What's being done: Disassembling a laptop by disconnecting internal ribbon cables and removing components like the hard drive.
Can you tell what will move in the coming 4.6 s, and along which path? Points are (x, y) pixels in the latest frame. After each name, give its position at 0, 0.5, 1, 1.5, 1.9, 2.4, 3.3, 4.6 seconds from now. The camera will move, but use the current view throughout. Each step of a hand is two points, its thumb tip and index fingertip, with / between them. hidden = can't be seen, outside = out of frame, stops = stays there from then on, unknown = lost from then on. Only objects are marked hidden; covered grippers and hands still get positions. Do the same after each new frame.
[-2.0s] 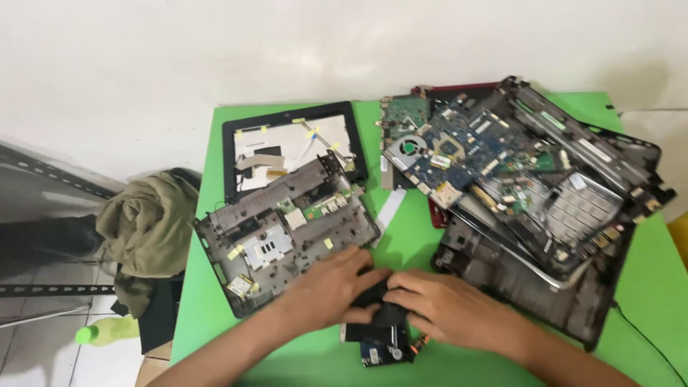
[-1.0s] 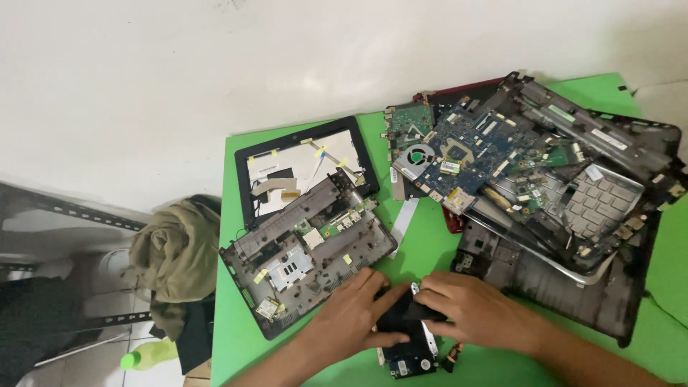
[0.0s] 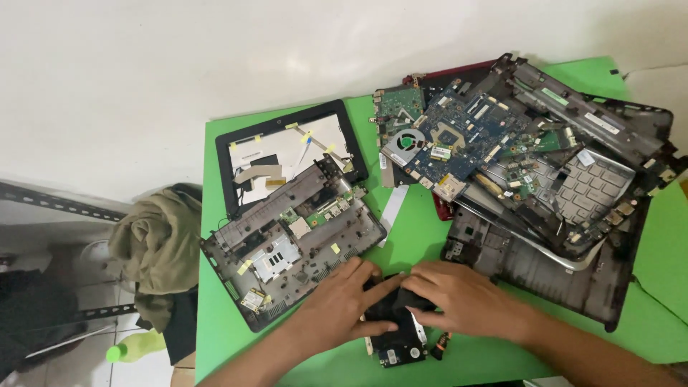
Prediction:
black cleaning cloth: (412, 300) (412, 298) (413, 298) (421, 318) (419, 323) (421, 329) (420, 321) (412, 313)
right hand: (409, 312)/(406, 289) (409, 312)/(404, 288) (413, 309)/(410, 288) (414, 330)/(420, 315) (414, 334)/(416, 318) (413, 342)/(416, 325) (416, 337)/(417, 318) (410, 328)/(399, 300)

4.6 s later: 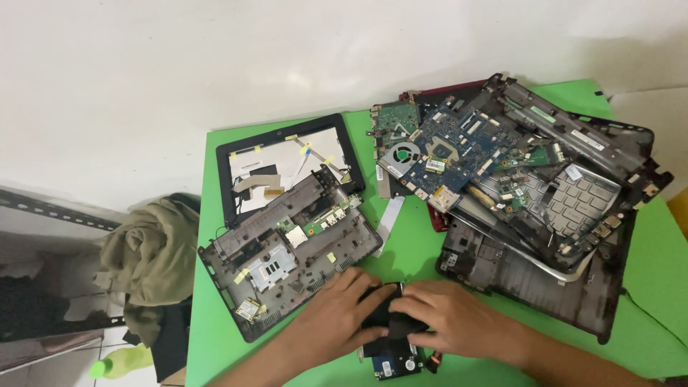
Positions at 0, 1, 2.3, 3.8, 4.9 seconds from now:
black cleaning cloth: (406, 322) (405, 330) (403, 317) (401, 275) (406, 302)
left hand: (390, 334)/(392, 289) (383, 324)/(388, 287) (379, 353)/(379, 297) (380, 327)/(376, 290) (378, 324)/(377, 275)
right hand: (404, 338)/(394, 310) (402, 345)/(394, 322) (393, 328)/(393, 311) (395, 284)/(388, 252) (396, 306)/(390, 298)

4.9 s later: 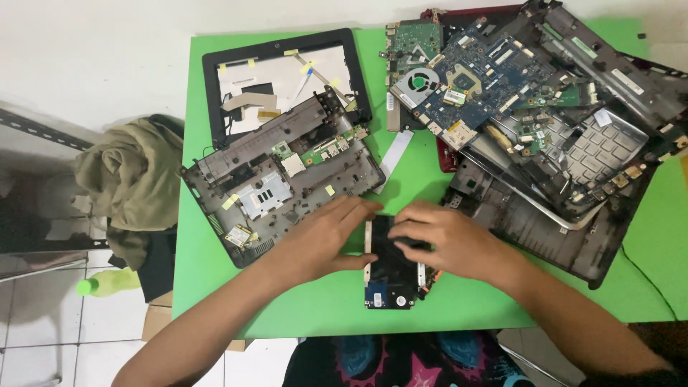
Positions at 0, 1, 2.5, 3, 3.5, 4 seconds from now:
black cleaning cloth: (409, 242) (409, 214) (407, 236) (407, 241) (401, 215) (413, 224)
black and silver hard drive caddy: (391, 252) (405, 219) (410, 211) stops
blue laptop hard drive: (390, 291) (374, 289) (347, 282) stops
left hand: (377, 261)/(381, 212) (348, 297)/(383, 219) (390, 248)/(387, 189) (389, 248)/(390, 186) (393, 252)/(390, 182) (391, 255)/(388, 190)
right hand: (397, 245)/(392, 236) (402, 211)/(401, 206) (395, 235)/(394, 231) (394, 241)/(397, 240) (390, 212)/(385, 197) (399, 223)/(403, 222)

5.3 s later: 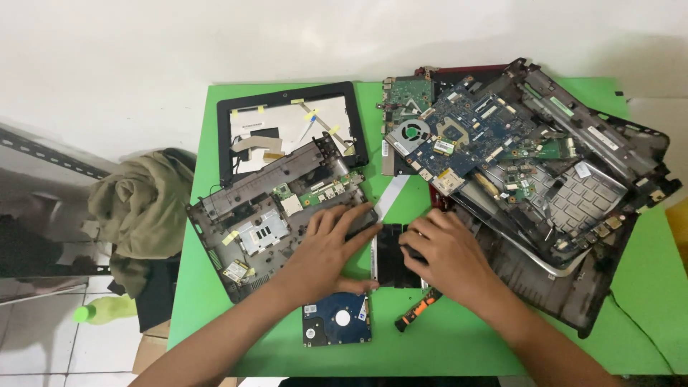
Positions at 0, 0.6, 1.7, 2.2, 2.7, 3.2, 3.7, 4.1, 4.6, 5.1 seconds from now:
black cleaning cloth: (415, 249) (413, 262) (403, 243) (397, 242) (398, 277) (404, 260) (405, 258) (411, 258) (414, 273) (417, 268)
right hand: (403, 250)/(408, 246) (401, 259)/(403, 256) (394, 243)/(396, 238) (390, 242)/(393, 238) (385, 273)/(387, 273) (394, 258)/(397, 254) (396, 259)/(400, 254) (402, 259)/(402, 254) (402, 281)/(405, 269) (405, 268)/(405, 264)

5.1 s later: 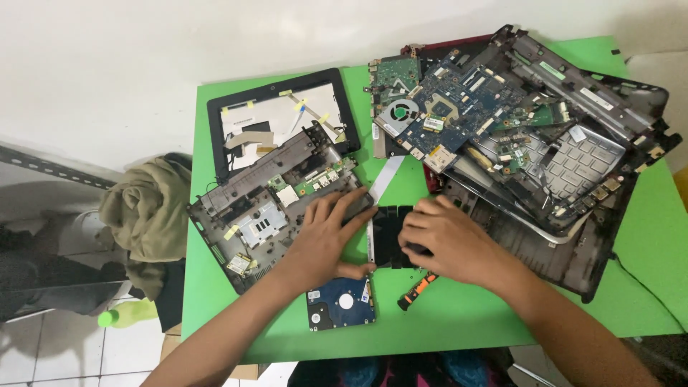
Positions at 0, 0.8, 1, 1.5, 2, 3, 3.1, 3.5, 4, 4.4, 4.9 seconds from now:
black cleaning cloth: (416, 247) (412, 234) (409, 224) (419, 243) (442, 219) (454, 207) (428, 220) (428, 220) (428, 220) (411, 208) (418, 199)
black and silver hard drive caddy: (393, 236) (392, 237) (392, 239) (390, 240) (388, 231) (346, 237) (351, 241) (381, 245) (388, 244) (389, 252) (386, 240)
left hand: (372, 272)/(371, 213) (372, 270)/(370, 216) (370, 273)/(369, 218) (369, 273)/(369, 219) (367, 259)/(366, 237) (313, 202)/(310, 191) (317, 203)/(314, 194) (373, 243)/(373, 212) (388, 270)/(393, 248) (386, 275)/(392, 253) (383, 263)/(392, 246)
right hand: (404, 248)/(405, 245) (401, 234)/(410, 230) (413, 213)/(419, 208) (410, 231)/(416, 233) (426, 195)/(445, 205) (419, 206)/(422, 196) (397, 234)/(398, 213) (394, 241)/(393, 215) (423, 233)/(403, 202) (422, 225)/(401, 186) (418, 223)/(401, 201)

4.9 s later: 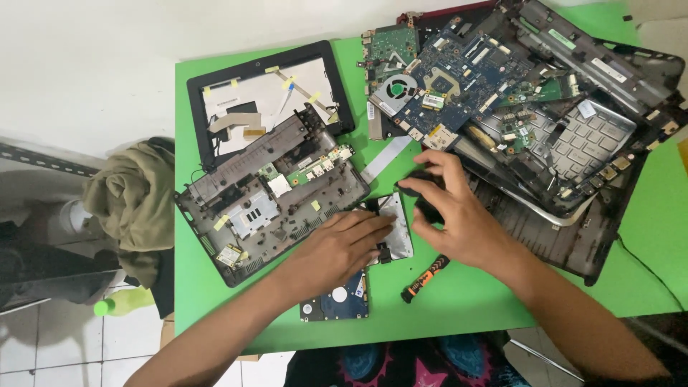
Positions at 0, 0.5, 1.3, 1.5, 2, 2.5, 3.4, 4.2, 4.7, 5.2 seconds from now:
black cleaning cloth: (425, 193) (445, 203) (403, 220) (406, 214) (412, 208) (414, 206) (414, 214) (412, 211) (411, 212) (411, 217)
right hand: (418, 209)/(401, 187) (427, 197)/(418, 192) (409, 226)/(395, 215) (409, 218)/(401, 205) (408, 215)/(406, 194) (410, 211)/(404, 195) (405, 219)/(402, 203) stops

